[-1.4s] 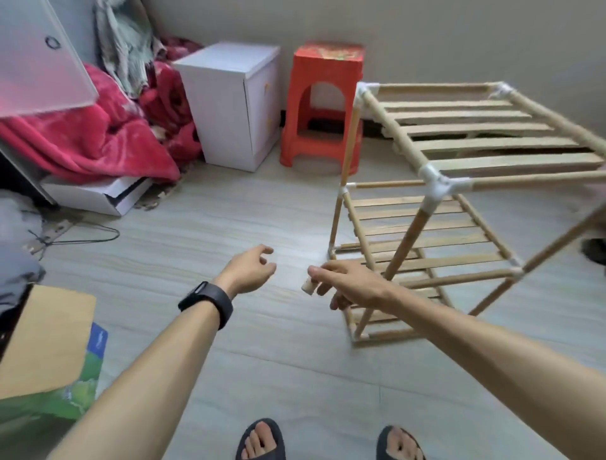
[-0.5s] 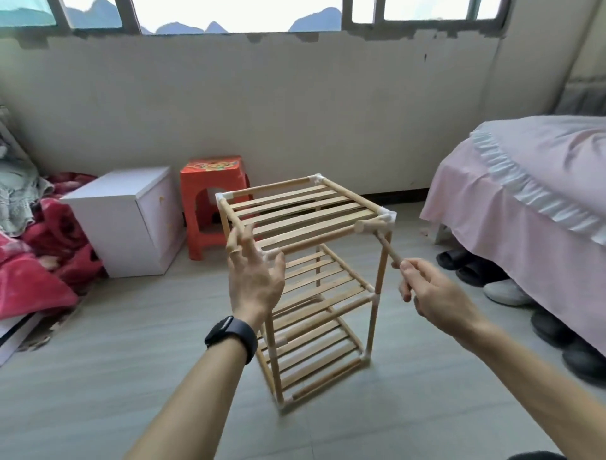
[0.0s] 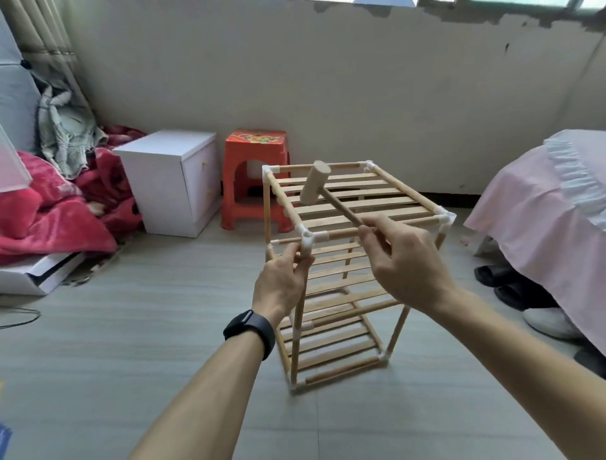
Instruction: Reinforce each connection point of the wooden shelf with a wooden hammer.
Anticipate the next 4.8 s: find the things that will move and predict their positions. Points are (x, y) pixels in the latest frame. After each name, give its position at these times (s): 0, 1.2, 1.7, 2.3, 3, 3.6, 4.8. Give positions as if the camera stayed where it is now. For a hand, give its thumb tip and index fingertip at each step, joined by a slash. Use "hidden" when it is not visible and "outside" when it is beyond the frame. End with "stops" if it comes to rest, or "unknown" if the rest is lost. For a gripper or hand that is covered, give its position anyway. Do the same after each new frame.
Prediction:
wooden slatted shelf: (339, 270) (340, 275) (336, 274) (322, 264) (310, 265) (337, 286) (334, 288)
small wooden mallet: (333, 201) (353, 222) (475, 222) (421, 180) (332, 164) (302, 262) (347, 403)
left hand: (312, 252)/(309, 247) (310, 251)/(304, 255) (351, 241)/(329, 236) (278, 239)/(260, 244) (279, 220)/(256, 222) (272, 323)/(273, 327) (278, 319)/(269, 326)
right hand: (359, 231)/(352, 230) (370, 247)/(366, 260) (465, 230)/(449, 238) (414, 201)/(398, 207) (340, 188)/(337, 202) (317, 279)/(313, 288) (355, 390)/(356, 397)

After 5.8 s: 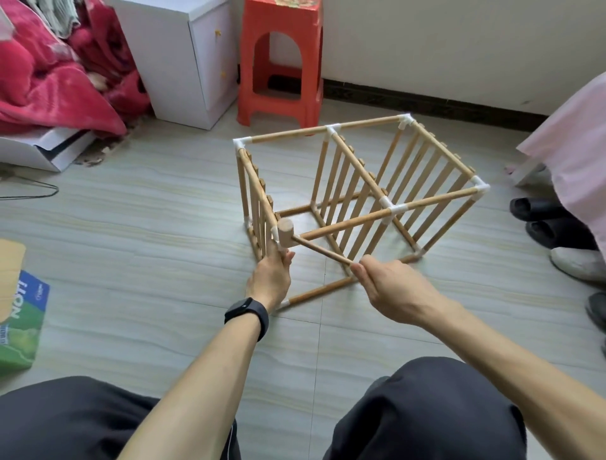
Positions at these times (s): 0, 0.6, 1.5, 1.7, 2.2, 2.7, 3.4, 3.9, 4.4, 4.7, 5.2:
wooden slatted shelf: (350, 201) (345, 200) (338, 198) (337, 198) (320, 200) (319, 203) (319, 203) (318, 196) (315, 191) (316, 191) (314, 212)
small wooden mallet: (314, 248) (315, 230) (402, 201) (383, 219) (411, 232) (452, 262) (483, 249) (378, 320) (344, 332) (346, 340) (394, 208)
left hand: (289, 250)/(278, 242) (266, 240)/(258, 237) (307, 237)/(315, 212) (305, 239)/(315, 213) (267, 227)/(273, 201) (322, 247)/(335, 209) (322, 248)/(335, 207) (331, 240)/(328, 205) (332, 240)/(322, 214) (332, 241)/(322, 215) (340, 243)/(329, 238)
right hand: (353, 258)/(365, 277) (353, 249)/(358, 269) (422, 245)/(418, 264) (412, 248)/(410, 269) (432, 264)/(423, 285) (475, 302)/(463, 324) (496, 296)/(478, 324) (391, 322)/(388, 320) (362, 331)/(355, 335) (361, 337)/(358, 338) (445, 214)/(433, 225)

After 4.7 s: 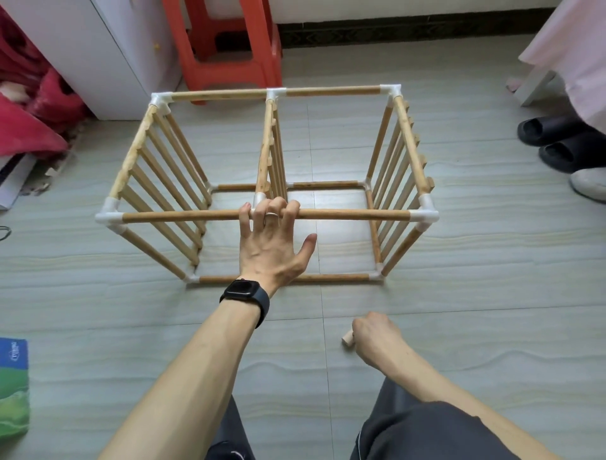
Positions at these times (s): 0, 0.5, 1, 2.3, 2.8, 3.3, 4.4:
wooden slatted shelf: (273, 185) (273, 215) (271, 286) (267, 274) (264, 266) (261, 267) (278, 278)
small wooden mallet: (350, 339) (366, 206) (290, 166) (236, 148) (117, 158) (95, 132) (462, 102)
left hand: (310, 238)/(291, 209) (316, 243)/(303, 238) (280, 212)/(257, 207) (210, 199)/(197, 190) (121, 231)/(119, 241) (122, 232)/(115, 238) (285, 238)/(261, 189)
right hand: (366, 333)/(364, 333) (439, 202)/(425, 219) (323, 179)/(332, 202) (270, 166)/(282, 188) (156, 169)/(178, 185) (141, 168)/(161, 181) (475, 150)/(462, 170)

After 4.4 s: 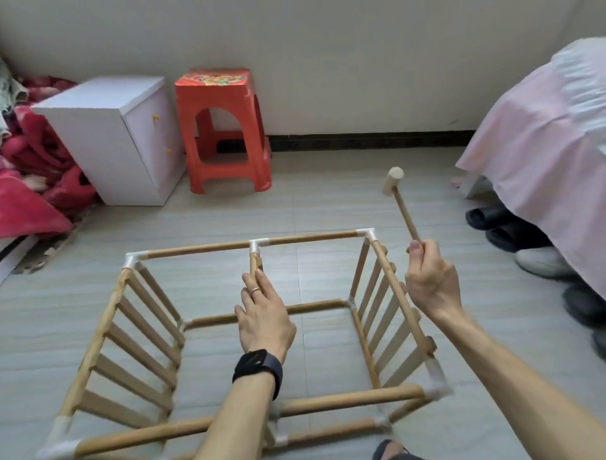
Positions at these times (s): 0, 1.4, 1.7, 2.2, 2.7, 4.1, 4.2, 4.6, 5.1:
wooden slatted shelf: (265, 351) (255, 324) (271, 336) (305, 302) (302, 303) (290, 287) (290, 285) (285, 289) (275, 286)
small wooden mallet: (402, 208) (320, 227) (324, 158) (320, 256) (317, 234) (328, 292) (325, 306) (285, 294) (179, 319)
left hand: (272, 313)/(253, 270) (236, 312)/(217, 322) (247, 226)/(230, 238) (275, 208)/(263, 215) (292, 289)/(285, 304) (280, 302)/(272, 301) (280, 300)/(272, 300) (237, 321)/(226, 294) (149, 324)/(155, 321)
right hand: (416, 242)/(411, 256) (338, 263)/(344, 278) (342, 194)/(347, 204) (333, 294)/(332, 303) (332, 263)/(333, 278) (356, 325)/(364, 345) (355, 328)/(365, 350) (316, 317)/(321, 341) (210, 326)/(230, 338)

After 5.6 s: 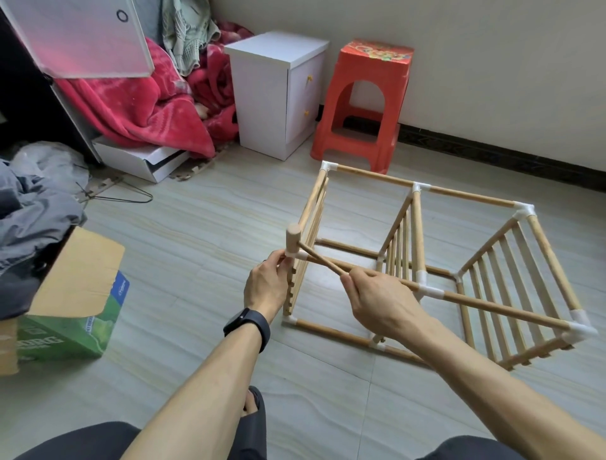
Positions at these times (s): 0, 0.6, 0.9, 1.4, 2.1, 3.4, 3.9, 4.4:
wooden slatted shelf: (405, 266) (404, 267) (407, 275) (409, 289) (400, 284) (377, 299) (374, 305) (372, 306)
small wooden mallet: (314, 254) (317, 250) (354, 214) (362, 189) (300, 142) (431, 191) (397, 181) (377, 181)
left hand: (287, 252)/(287, 254) (289, 253)/(292, 261) (299, 226)/(294, 231) (304, 244)/(300, 244) (300, 233)/(297, 226) (385, 257)/(373, 232) (377, 264)/(371, 239) (376, 263)/(371, 239)
right hand: (344, 270)/(356, 289) (348, 262)/(353, 280) (375, 223)/(370, 221) (380, 149)/(373, 164) (310, 109)/(308, 121) (450, 159)/(437, 177) (410, 150)/(402, 163) (377, 165)/(374, 180)

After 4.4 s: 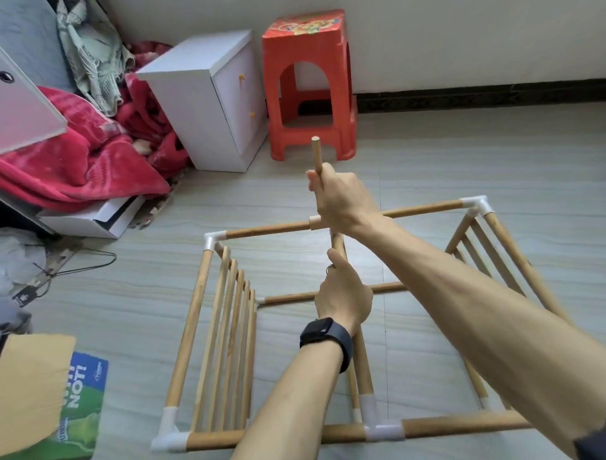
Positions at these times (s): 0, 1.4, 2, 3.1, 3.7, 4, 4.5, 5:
wooden slatted shelf: (355, 337) (313, 304) (312, 303) (303, 301) (300, 297) (303, 301) (312, 292) (456, 272)
small wooden mallet: (319, 190) (494, 196) (511, 187) (553, 315) (537, 319) (510, 342) outside outside
left hand: (347, 283)/(336, 255) (462, 317)/(465, 296) (461, 312)/(462, 291) (402, 351)/(413, 345) (404, 341)/(412, 343) (415, 349)/(414, 350) (462, 294)/(427, 312) (447, 167)/(443, 212)
right hand: (311, 172)/(317, 187) (520, 162)/(505, 171) (531, 163)/(515, 171) (594, 293)/(554, 295) (561, 306)/(539, 300) (522, 307)/(510, 311) outside outside

